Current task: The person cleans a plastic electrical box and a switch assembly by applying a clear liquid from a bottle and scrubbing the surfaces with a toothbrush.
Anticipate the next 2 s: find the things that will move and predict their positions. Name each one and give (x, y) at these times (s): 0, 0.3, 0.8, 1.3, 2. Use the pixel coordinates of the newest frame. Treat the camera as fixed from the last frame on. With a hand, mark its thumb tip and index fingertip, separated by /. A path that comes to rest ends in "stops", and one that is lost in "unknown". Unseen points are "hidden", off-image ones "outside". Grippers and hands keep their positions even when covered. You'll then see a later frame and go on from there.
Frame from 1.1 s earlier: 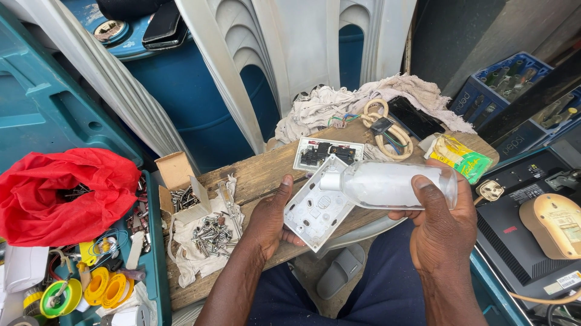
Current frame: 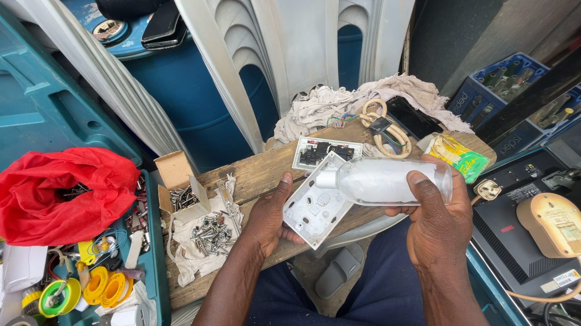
clear bottle with white cap: (387, 182) (386, 180) (390, 177) (390, 180) (374, 189)
right hand: (417, 178)/(425, 159) (415, 176)/(424, 157) (420, 173)/(430, 153) (416, 177)/(431, 156) (387, 186)/(407, 166)

